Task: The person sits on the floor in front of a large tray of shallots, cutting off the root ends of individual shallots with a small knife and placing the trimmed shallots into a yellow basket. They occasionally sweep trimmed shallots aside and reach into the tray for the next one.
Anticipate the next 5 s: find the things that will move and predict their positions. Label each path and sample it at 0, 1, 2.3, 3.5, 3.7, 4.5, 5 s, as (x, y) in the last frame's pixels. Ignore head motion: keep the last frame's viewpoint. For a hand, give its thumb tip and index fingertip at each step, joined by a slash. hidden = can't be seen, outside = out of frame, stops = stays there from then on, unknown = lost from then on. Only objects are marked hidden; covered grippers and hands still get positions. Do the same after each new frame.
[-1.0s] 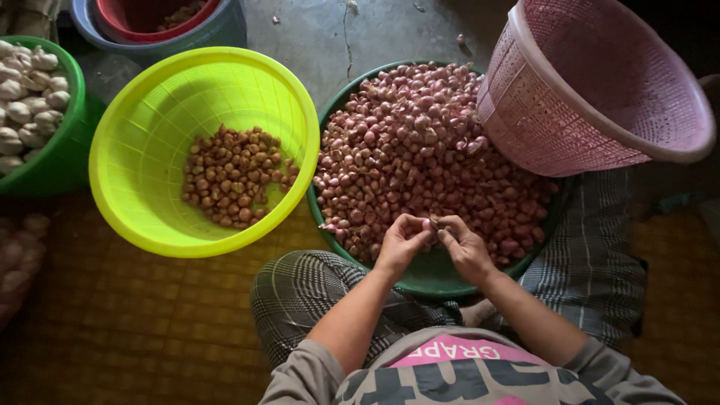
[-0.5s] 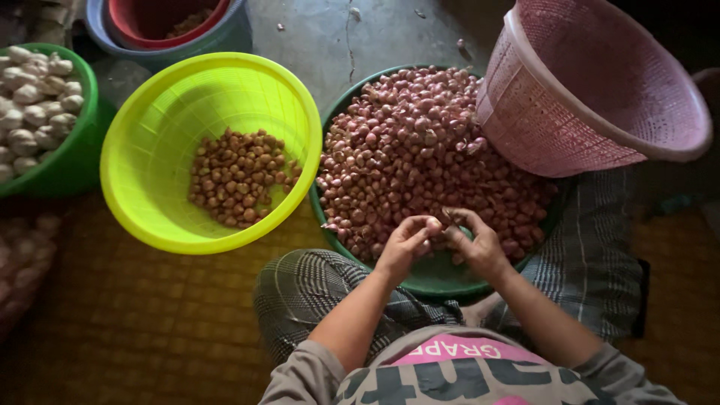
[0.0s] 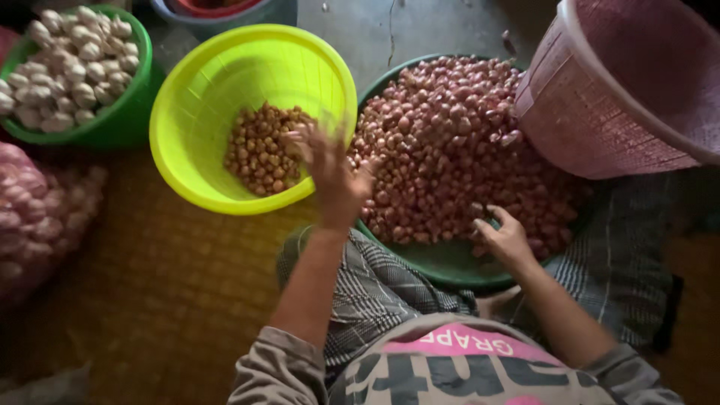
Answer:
small knife: (483, 211) (476, 216) (482, 213) (460, 222) (461, 217) (468, 216) (475, 221)
left hand: (380, 165)/(367, 142) (454, 221)/(452, 217) (450, 220)/(451, 213) (449, 219)/(450, 216) (453, 224)/(453, 218) (446, 224)/(446, 210) (430, 207)/(430, 202)
right hand: (477, 220)/(478, 206) (459, 220)/(455, 216) (463, 216)/(461, 213) (459, 228)/(455, 219) (468, 224)/(461, 213) (472, 217)/(460, 210) (459, 231)/(468, 213)

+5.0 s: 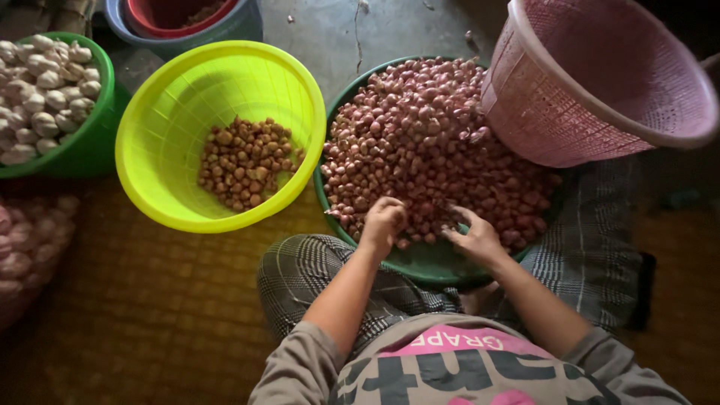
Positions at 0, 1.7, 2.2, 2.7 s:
left hand: (410, 208)/(409, 203) (354, 175)/(341, 156) (441, 227)/(442, 228) (430, 213)/(431, 212)
right hand: (441, 229)/(448, 211) (452, 213)/(444, 208) (453, 225)/(452, 213) (451, 221)/(447, 212)

